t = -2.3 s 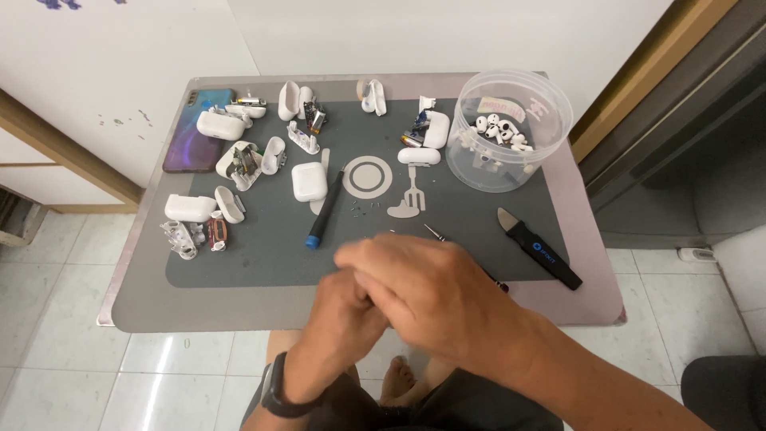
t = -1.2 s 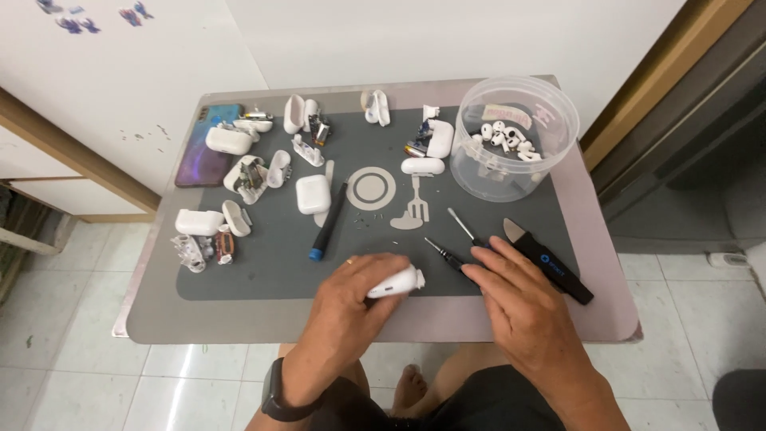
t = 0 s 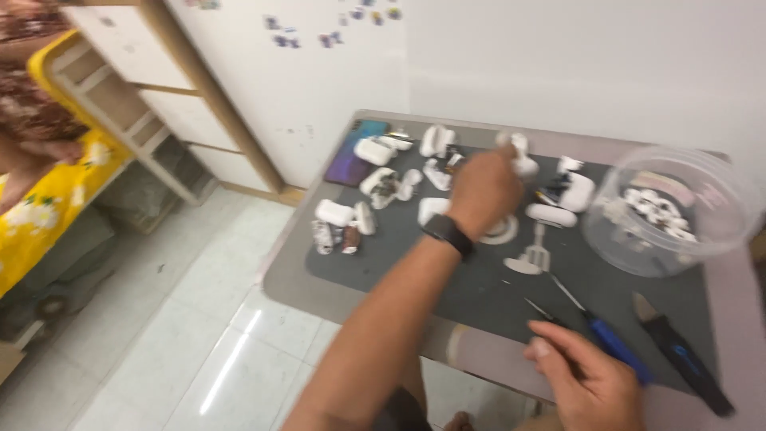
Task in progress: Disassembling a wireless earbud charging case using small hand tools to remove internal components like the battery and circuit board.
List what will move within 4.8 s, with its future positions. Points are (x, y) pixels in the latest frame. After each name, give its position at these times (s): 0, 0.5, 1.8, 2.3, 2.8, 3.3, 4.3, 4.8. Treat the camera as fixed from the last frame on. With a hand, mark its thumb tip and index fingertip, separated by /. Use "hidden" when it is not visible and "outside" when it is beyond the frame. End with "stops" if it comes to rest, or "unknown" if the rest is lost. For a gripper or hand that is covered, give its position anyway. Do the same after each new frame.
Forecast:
white earbud case shell: (524, 165) (471, 145) (508, 158) stops
red circuit board assembly: (502, 233) (505, 186) (531, 169) (518, 144) (478, 314) (471, 330) (464, 343) (463, 345)
black precision screwdriver: (551, 318) (551, 318) (551, 318) (551, 318) (551, 318) (544, 328) (568, 358) (536, 387)
left hand: (513, 180)/(515, 159) (484, 159)/(467, 161) (531, 173)/(517, 174) (519, 149)/(502, 156) (480, 314)/(486, 296) (467, 335)/(467, 316) (468, 348)/(454, 337) (468, 350)/(457, 339)
right hand: (542, 343)/(532, 325) (529, 348)/(521, 328) (532, 351)/(523, 330) (532, 351)/(521, 332) (616, 376)/(636, 364) (564, 350)/(572, 335) (582, 362)/(595, 362) (537, 383)/(546, 393)

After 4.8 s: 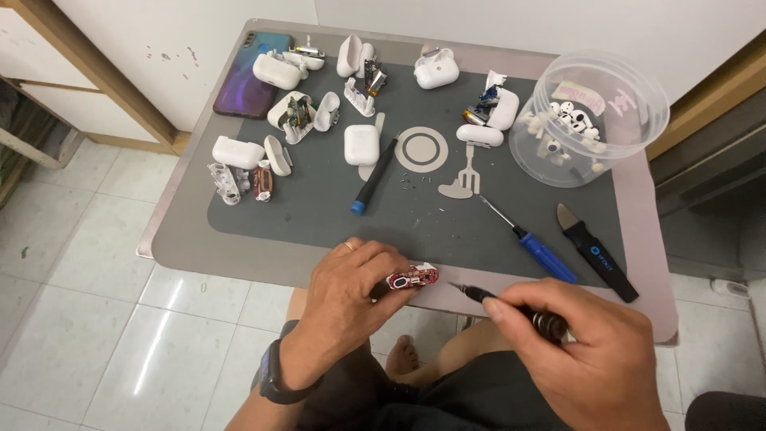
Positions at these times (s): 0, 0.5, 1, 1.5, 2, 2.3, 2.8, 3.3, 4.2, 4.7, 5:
red circuit board assembly: (412, 278) (413, 277) (416, 275) (416, 276) (408, 273) (412, 272) (409, 273) (412, 273) (416, 267) (414, 262) (421, 254)
black precision screwdriver: (509, 308) (500, 289) (502, 285) (498, 281) (472, 246) (458, 227) (454, 233) (449, 239) (461, 225) (440, 239) (435, 250)
left hand: (418, 282)/(406, 272) (418, 284)/(404, 275) (420, 282)/(406, 275) (422, 282)/(407, 274) (417, 281)/(411, 267) (418, 279)/(411, 266) (418, 279)/(408, 264) (418, 278)/(407, 266) (417, 273)/(408, 254) (418, 270)/(415, 247) (422, 258)/(420, 245)
right hand: (494, 301)/(503, 310) (484, 285)/(488, 288) (482, 281)/(486, 290) (476, 268)/(486, 287) (431, 230)/(434, 223) (432, 222)/(452, 224) (443, 231)/(420, 215) (445, 237)/(420, 205) (447, 229)/(421, 189) (452, 246)/(421, 217) (463, 246)/(442, 218)

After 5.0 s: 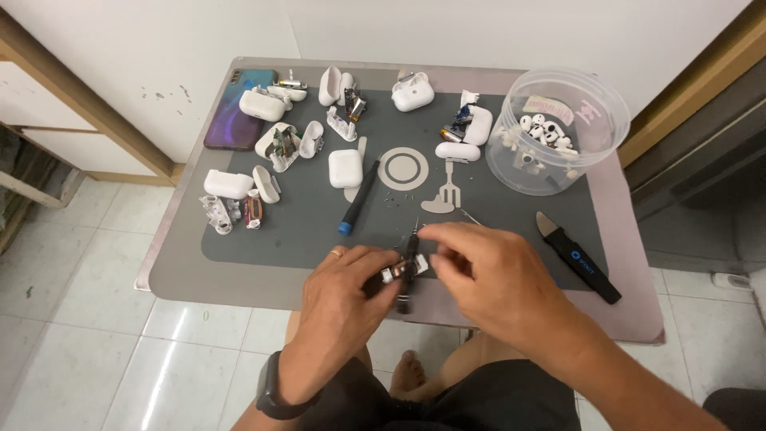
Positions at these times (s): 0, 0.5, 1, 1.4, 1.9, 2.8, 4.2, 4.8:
black precision screwdriver: (409, 266) (440, 263) (460, 259) (485, 250) (525, 262) (527, 270) (514, 269) (522, 266)
left hand: (404, 273)/(401, 262) (379, 281)/(398, 272) (394, 296)/(406, 278) (391, 247)/(368, 256) (386, 198)/(381, 206) (382, 281)/(366, 246) (441, 200)/(424, 206) (436, 192)/(420, 196)
right hand: (441, 260)/(419, 234) (466, 300)/(447, 280) (483, 284)/(468, 273) (499, 271)/(495, 261) (538, 277)/(555, 251) (512, 272)/(527, 216) (521, 253)/(541, 222) (533, 248)/(551, 218)

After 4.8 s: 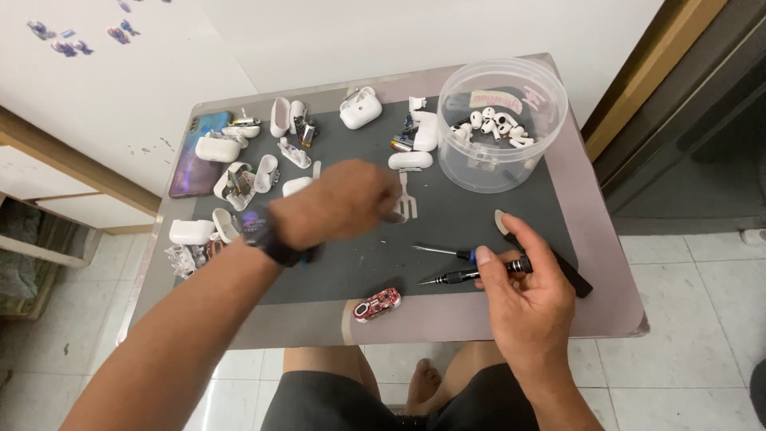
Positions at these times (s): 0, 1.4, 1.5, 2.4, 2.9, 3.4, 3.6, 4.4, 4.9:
red circuit board assembly: (377, 304) (371, 311) (371, 311) hidden hidden hidden (339, 326) (353, 319) hidden
black precision screwdriver: (476, 273) (381, 315) (378, 315) hidden hidden hidden hidden hidden hidden
left hand: (391, 206)/(375, 213) (363, 319)/(352, 307) (364, 321)/(351, 307) (346, 310)/(331, 332) (343, 316)/(308, 345) (340, 318)/(322, 340) (343, 315)/(330, 331) stops
right hand: (484, 254)/(501, 217) (375, 304)/(380, 269) (372, 301)/(378, 269) (317, 284)/(340, 304) (299, 369)/(322, 318) (297, 342)/(265, 297) (299, 346)/(279, 300) (306, 300)/(288, 284) (281, 373)/(279, 300)

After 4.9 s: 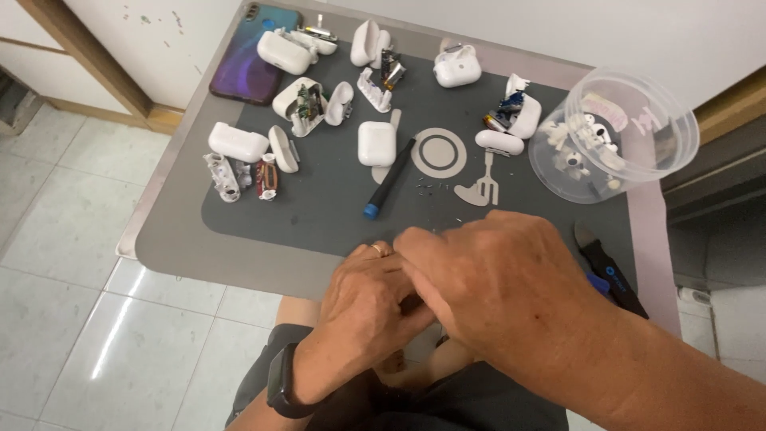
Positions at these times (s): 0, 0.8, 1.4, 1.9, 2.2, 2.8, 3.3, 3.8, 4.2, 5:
black precision screwdriver: hidden hidden hidden hidden (529, 285) hidden hidden (562, 299) stops
left hand: (429, 286)/(411, 304) (425, 287)/(403, 303) (464, 287)/(451, 286) (467, 284)/(469, 269) (467, 287)/(468, 266) (468, 284)/(475, 271) (468, 287)/(477, 270) (469, 292)/(468, 272) (472, 291)/(468, 272) (467, 285)/(463, 276)
right hand: (385, 340)/(405, 259) (438, 286)/(403, 262) (473, 276)/(470, 256) (524, 263)/(485, 215) (535, 278)/(504, 226) (534, 285)/(508, 239) (543, 292)/(514, 244) (534, 290)/(542, 240) (550, 292)/(554, 248) (543, 286)/(531, 274)

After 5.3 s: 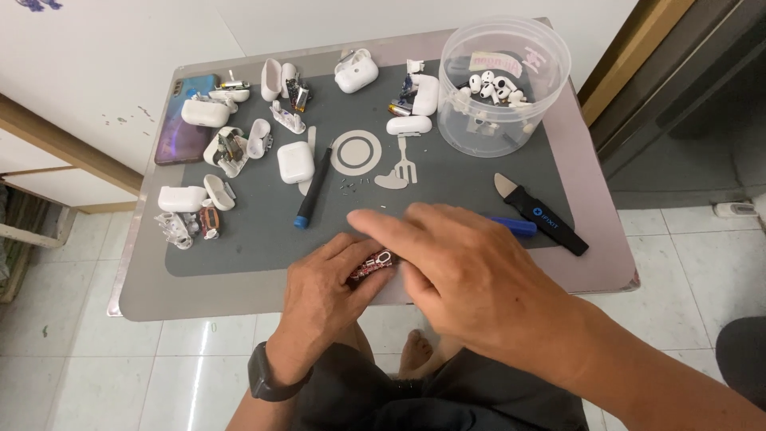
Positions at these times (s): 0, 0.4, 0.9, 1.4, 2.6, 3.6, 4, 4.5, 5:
red circuit board assembly: (371, 265) (372, 264) (372, 263) (368, 258) (382, 257) (378, 256) (376, 257) (381, 251) (381, 251)
black precision screwdriver: (427, 251) (427, 252) (431, 250) (446, 251) (455, 264) (453, 268) (458, 259) (458, 243) (470, 239)
left hand: (388, 264)/(383, 246) (387, 265)/(381, 248) (389, 265)/(381, 247) (388, 265)/(376, 246) (380, 263)/(384, 252) (383, 261)/(386, 252) (386, 264)/(384, 242) (390, 227)/(385, 226) (332, 157)/(309, 178)
right hand: (419, 248)/(364, 214) (410, 248)/(385, 204) (451, 255)/(408, 206) (446, 247)/(445, 206) (460, 264)/(466, 237) (455, 264)/(463, 240) (464, 258)/(475, 228) (468, 245)/(478, 212) (480, 236)/(494, 203)

